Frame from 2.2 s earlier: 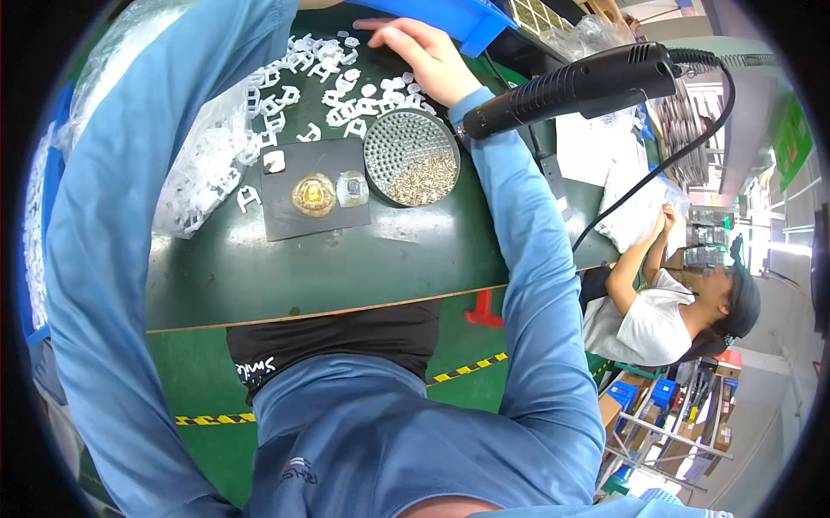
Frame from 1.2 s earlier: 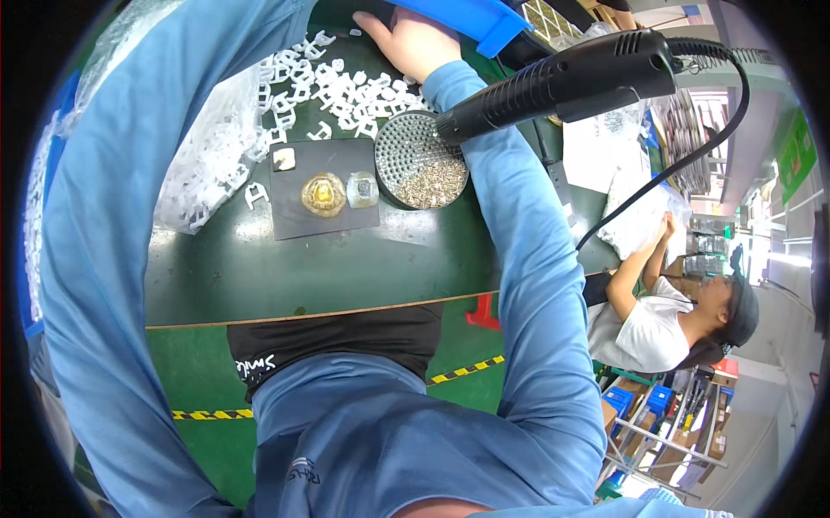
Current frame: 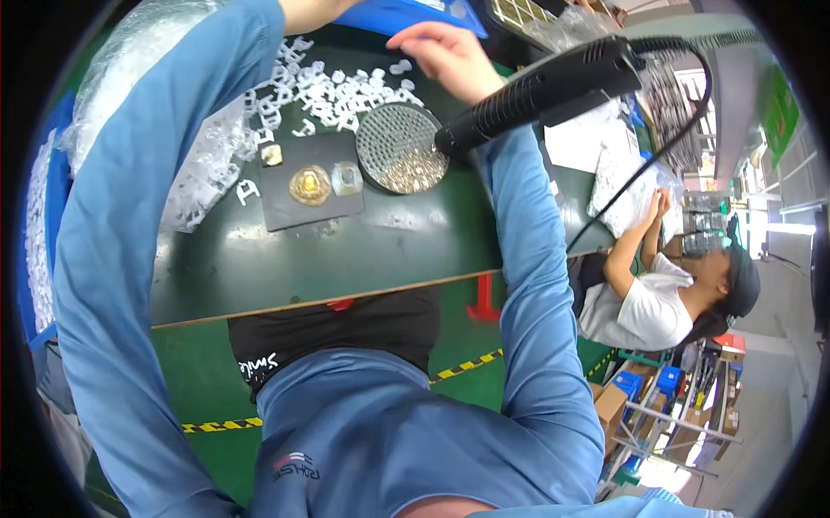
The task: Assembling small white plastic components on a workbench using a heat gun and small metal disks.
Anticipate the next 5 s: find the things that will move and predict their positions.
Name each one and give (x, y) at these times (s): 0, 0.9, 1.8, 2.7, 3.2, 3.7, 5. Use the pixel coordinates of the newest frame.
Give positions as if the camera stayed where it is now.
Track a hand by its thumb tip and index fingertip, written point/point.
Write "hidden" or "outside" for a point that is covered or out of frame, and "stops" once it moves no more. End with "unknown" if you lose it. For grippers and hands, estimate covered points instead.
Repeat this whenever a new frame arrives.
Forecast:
blue plastic bin: (409, 14) (317, 18) hidden hidden hidden hidden hidden
small round white plastic cap: hidden hidden (347, 151) (365, 133) (348, 171) (350, 176) (344, 174)
left hand: outside (325, 103)/(350, 112) (300, 72)/(306, 83) (316, 105)/(312, 108) (321, 111)/(317, 111) (314, 103)/(310, 102) (352, 82)/(344, 56)
right hand: (403, 49)/(388, 46) (350, 91)/(384, 8) (335, 81)/(322, 31) (357, 142)/(363, 136) (354, 168)/(347, 153) (353, 162)/(348, 154) (349, 164)/(352, 135)

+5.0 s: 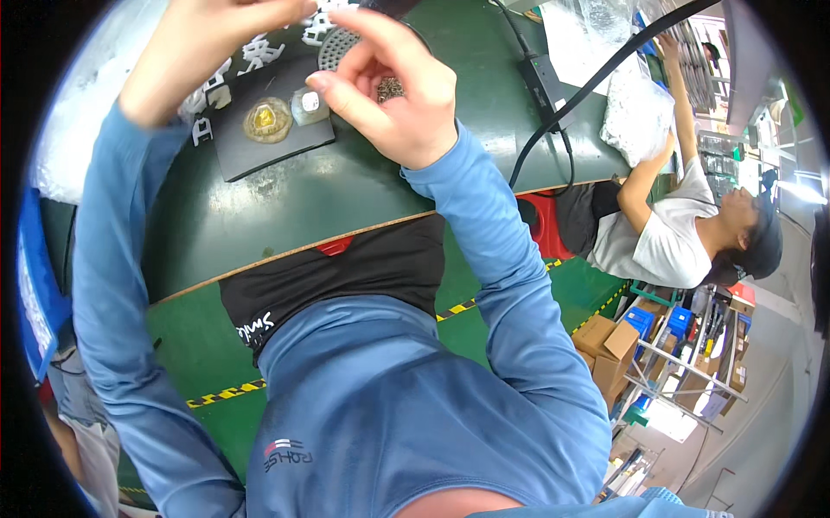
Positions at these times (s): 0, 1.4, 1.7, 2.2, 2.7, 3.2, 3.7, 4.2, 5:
black corded electric screwdriver: outside outside outside outside outside (381, 34) (476, 1) (431, 27) (359, 35)
white U-shaped plastic clip: hidden (318, 97) (317, 95) (310, 98) (310, 98) (310, 98) (312, 97) (310, 98) (302, 103)
left hand: outside (288, 52)/(280, 47) (293, 53)/(282, 48) (287, 58)/(278, 55) (292, 61)/(286, 53) (314, 122)/(304, 78) (314, 116)/(303, 79) (308, 117)/(321, 79) (324, 112)/(331, 79)
right hand: (315, 89)/(314, 54) (327, 114)/(325, 83) (326, 115)/(316, 83) outside outside outside (647, 0)/outside outside outside

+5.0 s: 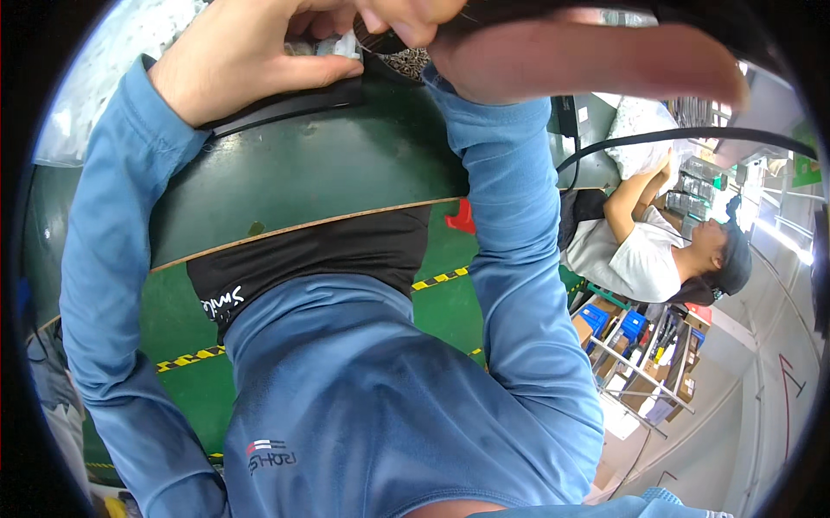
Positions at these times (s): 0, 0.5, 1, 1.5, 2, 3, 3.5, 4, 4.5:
black corded electric screwdriver: (571, 6) (578, 12) (449, 9) (614, 5) outside outside (626, 6) (650, 20) outside
left hand: (367, 63)/(390, 27) (331, 60)/(333, 23) (340, 65)/(333, 26) (346, 60)/(339, 22) (357, 58)/(363, 18) (353, 60)/(376, 22) (347, 55)/(344, 23) unknown

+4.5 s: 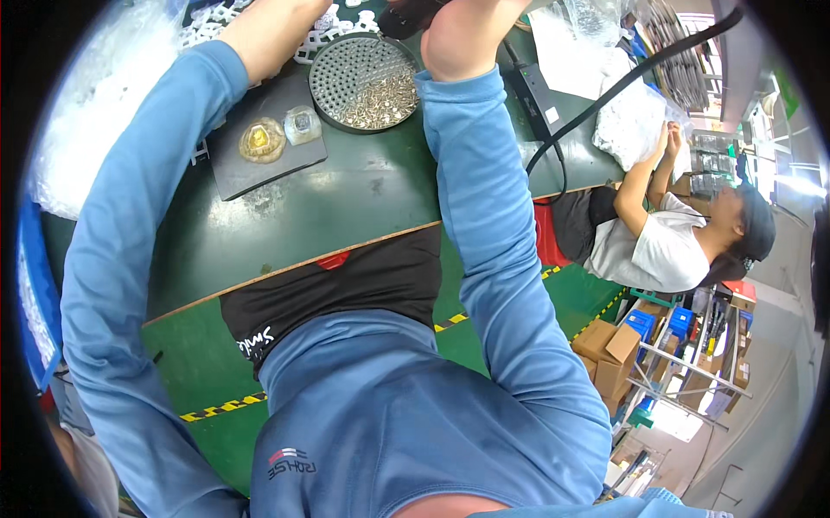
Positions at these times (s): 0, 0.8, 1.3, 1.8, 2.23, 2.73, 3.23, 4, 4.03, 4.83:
small round white plastic cap: hidden (315, 107) (309, 116) (302, 118) (295, 119) (296, 125) (305, 118) stops
left hand: (297, 29)/(308, 14) (283, 74)/(295, 39) (283, 66)/(261, 74) (297, 50)/(274, 47) (294, 49)/(283, 46) (290, 32)/(289, 24) (281, 20)/(277, 11) (306, 26)/(304, 12) stops
right hand: outside (323, 117)/(314, 100) (316, 126)/(313, 114) (301, 129)/(309, 129) (309, 123)/(312, 112) (308, 125)/(304, 107) (321, 139)/(312, 119) (327, 132)/(315, 115) (325, 131)/(315, 114) (324, 131)/(323, 125)

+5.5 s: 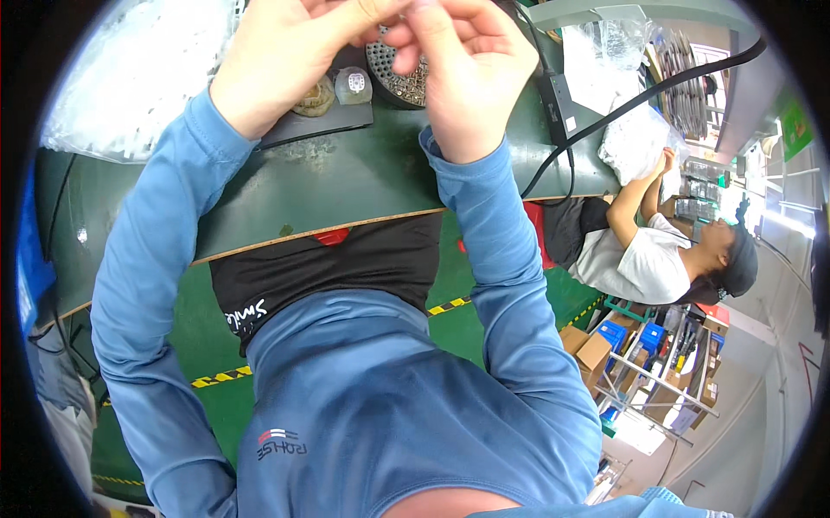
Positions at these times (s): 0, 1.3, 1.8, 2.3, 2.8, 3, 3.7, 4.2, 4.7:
black corded electric screwdriver: (483, 10) (483, 10) (521, 11) (557, 14) (433, 30) (430, 31) (543, 37) (544, 32) (541, 26)
left hand: outside (355, 11)/(347, 5) (354, 19)/(346, 13) (359, 29)/(352, 24) (359, 36)/(348, 24) (347, 88)/(345, 47) (337, 92)/(347, 58) (344, 95)/(340, 67) (349, 93)/(343, 64)
right hand: outside (355, 86)/(357, 59) outside (676, 36)/outside outside outside (704, 99)/outside (709, 100)/outside (707, 91)/outside

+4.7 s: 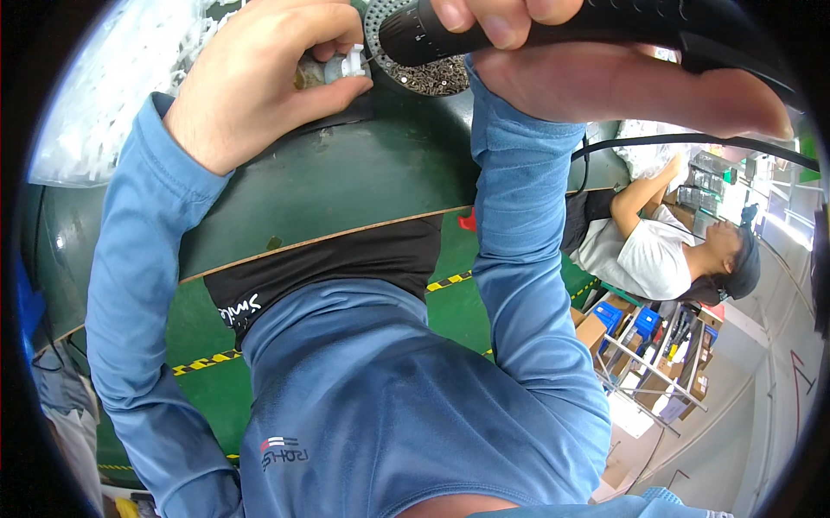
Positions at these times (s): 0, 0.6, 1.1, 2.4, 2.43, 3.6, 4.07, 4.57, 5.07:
black corded electric screwdriver: (590, 21) (585, 1) (574, 4) (436, 13) (436, 12) outside outside (654, 19) (638, 27)
left hand: (346, 80)/(338, 46) (349, 82)/(354, 45) (347, 78)/(347, 42) (343, 77)/(330, 44) (345, 77)/(332, 44) (368, 76)/(379, 33) (359, 77)/(369, 37) (356, 65)/(344, 33) unknown

